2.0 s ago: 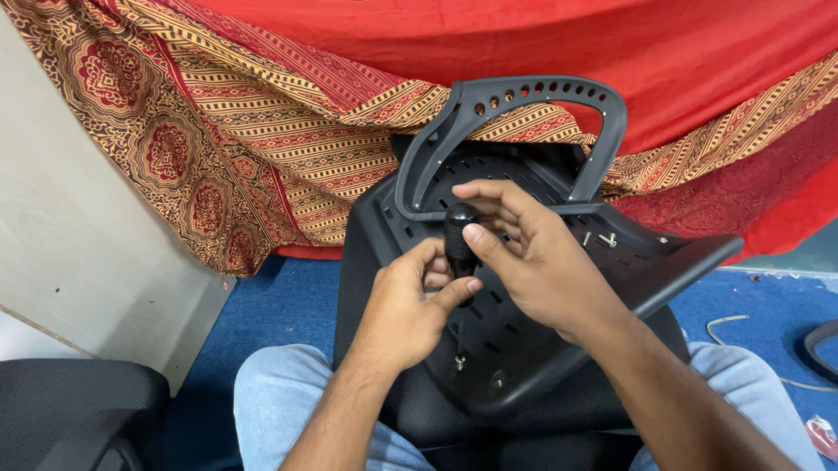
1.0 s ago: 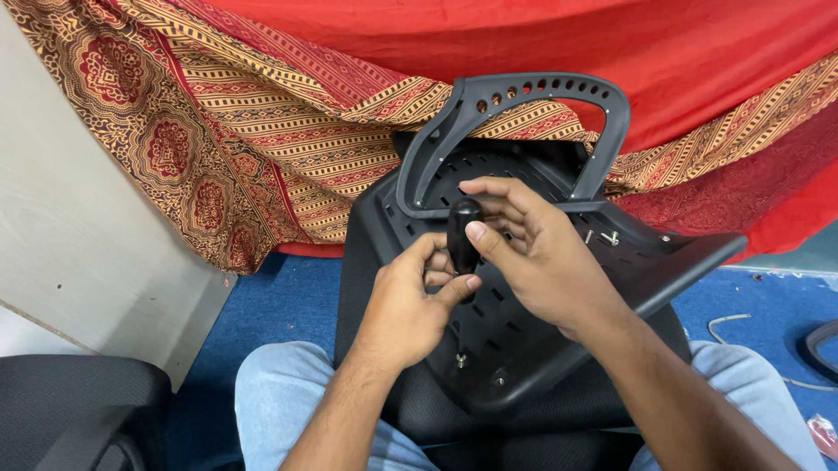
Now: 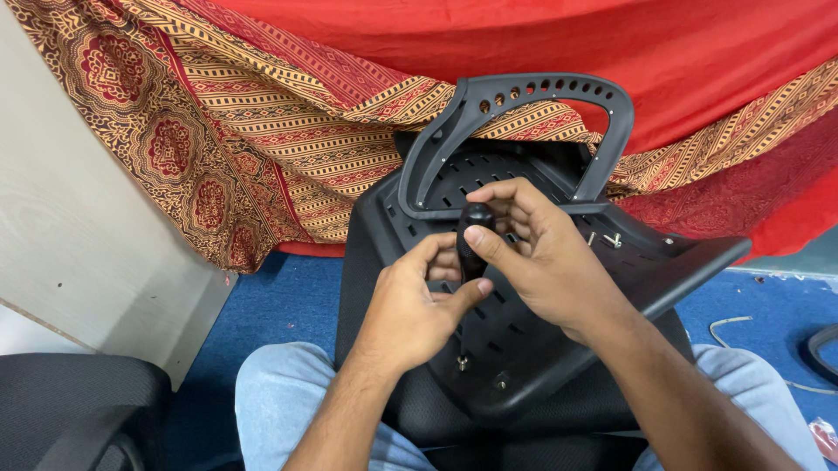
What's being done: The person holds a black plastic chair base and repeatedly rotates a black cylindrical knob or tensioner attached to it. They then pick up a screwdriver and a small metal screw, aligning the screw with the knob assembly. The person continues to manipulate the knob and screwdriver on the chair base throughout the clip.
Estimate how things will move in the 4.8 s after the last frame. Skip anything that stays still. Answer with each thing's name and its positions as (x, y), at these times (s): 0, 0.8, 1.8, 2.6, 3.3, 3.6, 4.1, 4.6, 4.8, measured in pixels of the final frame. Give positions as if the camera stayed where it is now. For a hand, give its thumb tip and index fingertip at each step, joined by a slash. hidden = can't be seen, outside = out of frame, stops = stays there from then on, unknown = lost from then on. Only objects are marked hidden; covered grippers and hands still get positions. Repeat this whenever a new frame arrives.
left hand: (487, 288)/(469, 249) (492, 287)/(473, 247) (484, 287)/(469, 269) (483, 283)/(475, 269) (486, 288)/(468, 264) (482, 282)/(472, 248) (487, 291)/(468, 268) (496, 291)/(466, 263) (492, 287)/(471, 271)

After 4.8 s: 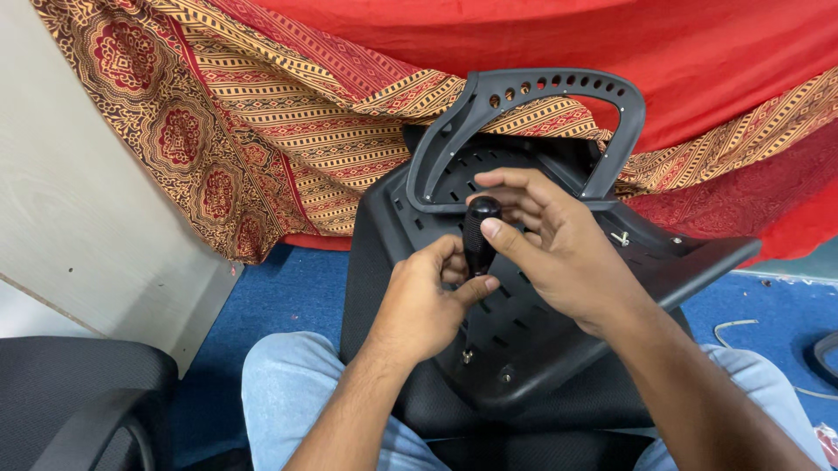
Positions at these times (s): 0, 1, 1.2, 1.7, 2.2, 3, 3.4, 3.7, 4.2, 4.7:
left hand: (499, 284)/(479, 268) (497, 282)/(481, 246) (510, 287)/(484, 243) (498, 283)/(481, 261) (507, 284)/(474, 249) (490, 279)/(478, 243) (504, 287)/(474, 250) (496, 284)/(473, 255) (502, 284)/(481, 240) (490, 277)/(470, 249)
right hand: (487, 227)/(479, 187) (489, 226)/(480, 196) (485, 225)/(485, 198) (490, 224)/(485, 188) (479, 225)/(479, 198) (485, 228)/(485, 197) (472, 236)/(487, 200) (480, 227)/(486, 194) (477, 226)/(470, 202) (484, 223)/(479, 196)

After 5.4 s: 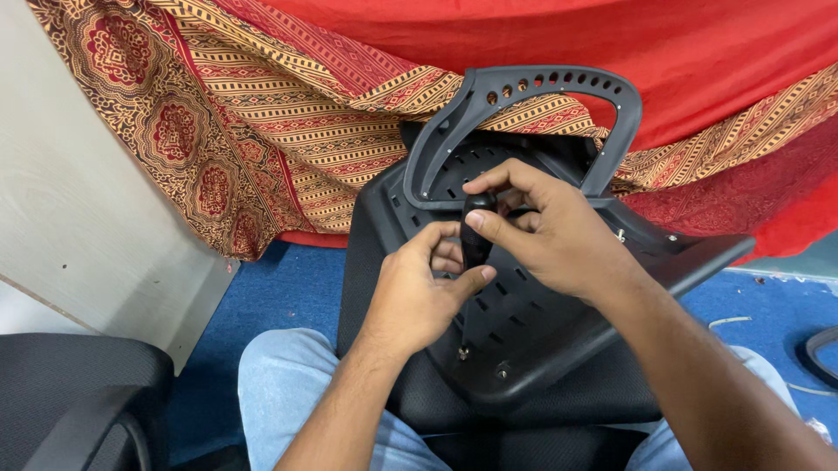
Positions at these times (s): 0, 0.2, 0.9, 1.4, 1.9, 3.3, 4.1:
right hand: (472, 223)/(469, 194) (472, 229)/(473, 199) (483, 215)/(474, 191) (468, 228)/(483, 203) (491, 217)/(472, 188) (483, 218)/(483, 194) (490, 220)/(476, 184)

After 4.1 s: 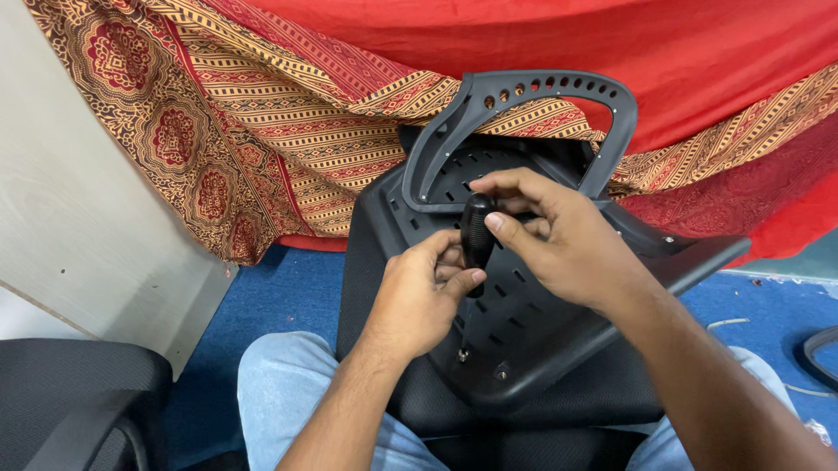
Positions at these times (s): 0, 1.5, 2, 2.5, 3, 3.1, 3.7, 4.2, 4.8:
left hand: (483, 275)/(477, 242) (491, 283)/(472, 250) (485, 278)/(476, 238) (492, 288)/(470, 257) (487, 282)/(477, 242) (495, 287)/(478, 247) (493, 286)/(473, 256) (495, 286)/(475, 241) (498, 289)/(466, 258)
right hand: (489, 222)/(476, 187) (484, 226)/(481, 194) (485, 223)/(476, 199) (481, 231)/(481, 203) (486, 229)/(475, 204) (484, 229)/(475, 204) (482, 234)/(483, 207) (486, 237)/(482, 204) (476, 237)/(483, 210)

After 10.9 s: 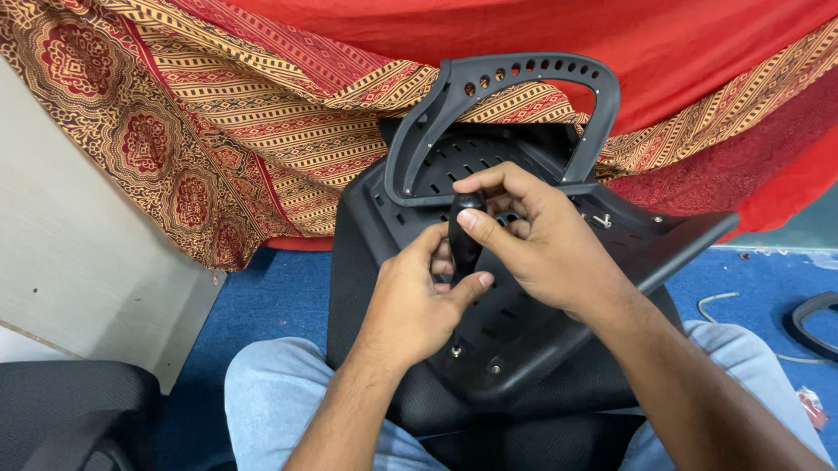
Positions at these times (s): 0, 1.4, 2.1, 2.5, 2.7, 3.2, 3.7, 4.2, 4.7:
left hand: (491, 281)/(467, 235) (486, 286)/(460, 247) (479, 278)/(460, 231) (482, 284)/(458, 242) (478, 280)/(460, 238) (476, 281)/(460, 237) (489, 287)/(458, 251) stops
right hand: (466, 220)/(456, 193) (462, 229)/(469, 198) (471, 220)/(463, 194) (467, 225)/(466, 195) (475, 213)/(462, 174) (468, 219)/(462, 195) (458, 233)/(465, 205) (471, 218)/(456, 193) (465, 230)/(468, 199)

